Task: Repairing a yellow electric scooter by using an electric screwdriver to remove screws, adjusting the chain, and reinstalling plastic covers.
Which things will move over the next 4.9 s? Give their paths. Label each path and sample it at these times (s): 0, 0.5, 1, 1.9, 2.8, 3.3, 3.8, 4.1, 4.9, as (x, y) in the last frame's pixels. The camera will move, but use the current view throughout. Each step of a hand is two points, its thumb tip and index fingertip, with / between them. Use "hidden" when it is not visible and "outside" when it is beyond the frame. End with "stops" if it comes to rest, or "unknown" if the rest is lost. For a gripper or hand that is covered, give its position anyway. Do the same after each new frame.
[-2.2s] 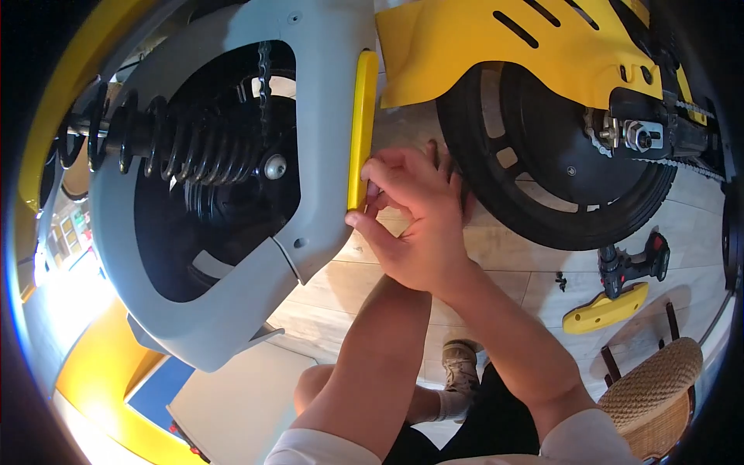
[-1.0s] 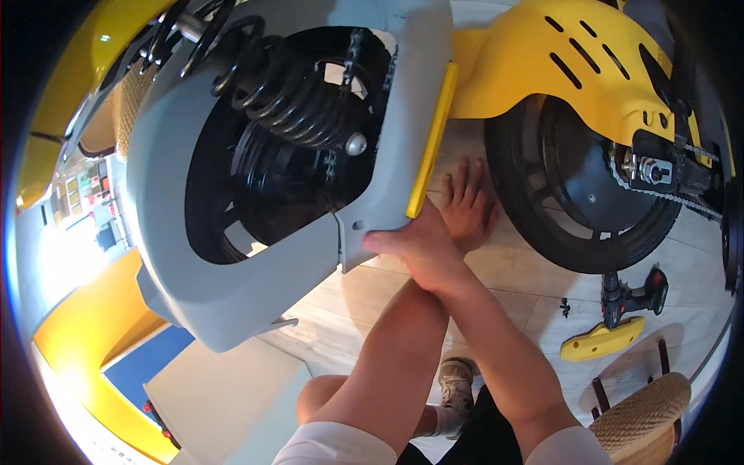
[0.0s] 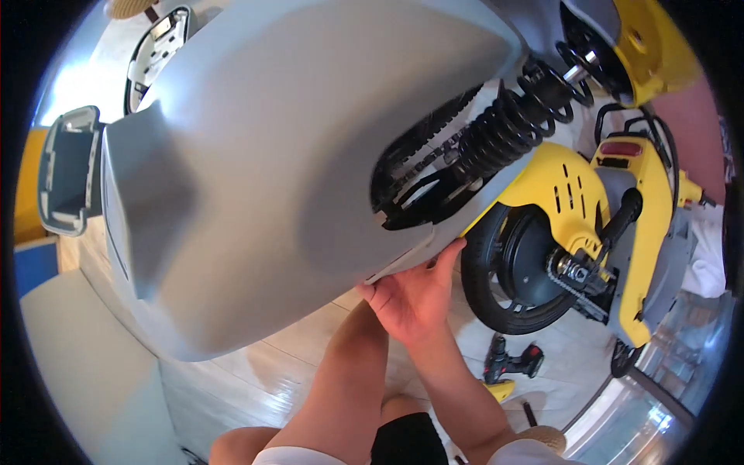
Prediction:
left hand: (460, 239)/(462, 207) (474, 219)/(469, 185) (461, 228)/(452, 197) (413, 270)/(426, 234) (414, 268)/(426, 237) (416, 271)/(429, 242) (409, 262)/(420, 230) (413, 263)/(421, 231) (408, 268)/(414, 234)
right hand: (469, 243)/(392, 217) (480, 260)/(403, 226) (473, 254)/(414, 232) (405, 227)/(413, 234) (500, 191)/(521, 178) (499, 178)/(519, 177) (576, 400)/(564, 414) (596, 399)/(577, 421) (417, 355)/(427, 332)

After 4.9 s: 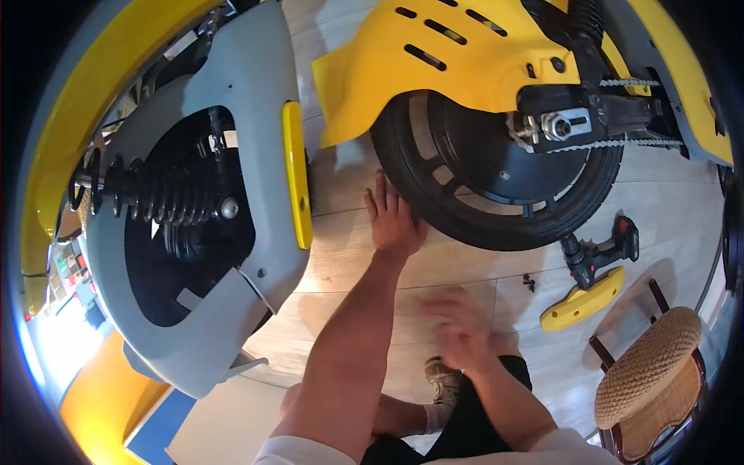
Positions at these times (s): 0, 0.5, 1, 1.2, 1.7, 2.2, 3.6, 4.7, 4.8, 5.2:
left hand: (420, 216)/(400, 183) (426, 205)/(412, 177) (443, 415)/(434, 407) outside outside outside outside outside outside outside
right hand: (427, 325)/(422, 299) (468, 313)/(476, 283) (489, 310)/(495, 293) (543, 357)/(551, 343) outside/(569, 456) outside outside outside outside outside

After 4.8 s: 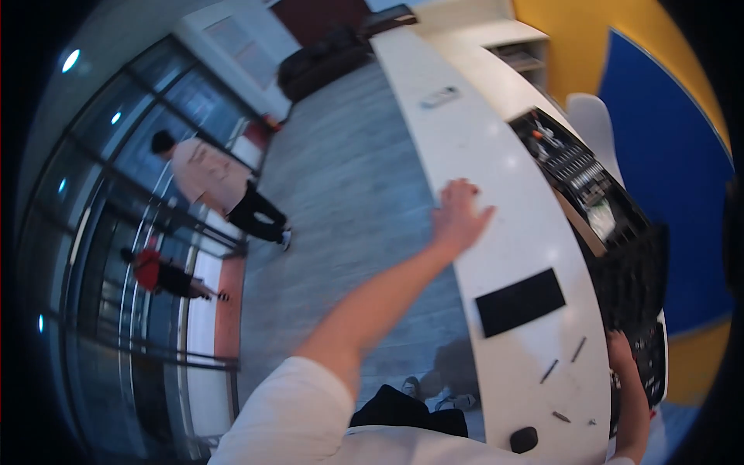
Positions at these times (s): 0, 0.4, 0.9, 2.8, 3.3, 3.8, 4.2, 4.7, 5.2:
left hand: (488, 211)/(473, 193) (507, 207)/(490, 190) (361, 406)/(360, 405) (285, 449)/(292, 450) (234, 433)/(238, 433) (278, 449)/(283, 449) (245, 412)/(250, 412) outside (243, 441)/(243, 436)
right hand: (604, 349)/(604, 346) (678, 279)/(683, 282) (455, 284)/(461, 272) (219, 389)/(229, 394) (238, 346)/(240, 341) (211, 402)/(211, 397) (219, 433)/(215, 428) outside/(233, 464) outside

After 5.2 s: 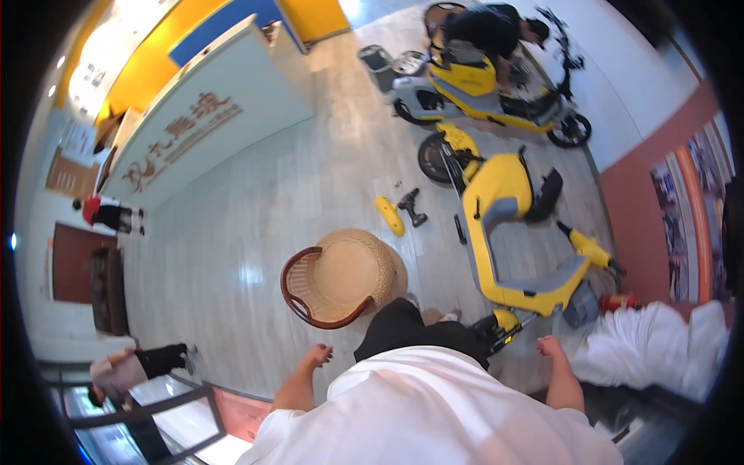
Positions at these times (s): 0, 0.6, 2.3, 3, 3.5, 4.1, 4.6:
left hand: (332, 346)/(330, 352) (355, 320)/(355, 326) (288, 164)/(292, 168) (274, 214)/(276, 221) (262, 106)/(263, 110) (299, 82)/(298, 86) (333, 68)/(335, 70)
right hand: (536, 339)/(536, 345) (510, 236)/(512, 240) (454, 144)/(463, 152) (414, 108)/(417, 119) (353, 67)/(362, 74) (336, 161)/(320, 168) (275, 164)/(266, 164)

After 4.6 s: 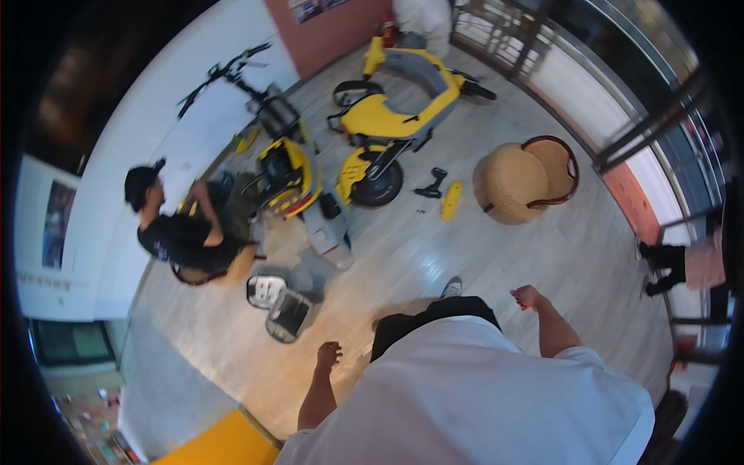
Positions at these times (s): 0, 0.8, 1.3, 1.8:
small metal fastener: hidden (538, 282) (556, 276) (546, 230)
left hand: (337, 343)/(336, 343) (379, 293)/(378, 294) (393, 231)/(391, 238) (391, 215)/(389, 219)
right hand: (509, 292)/(517, 301) (538, 279)/(538, 290) (554, 272)/(554, 284) (544, 227)/(548, 236)

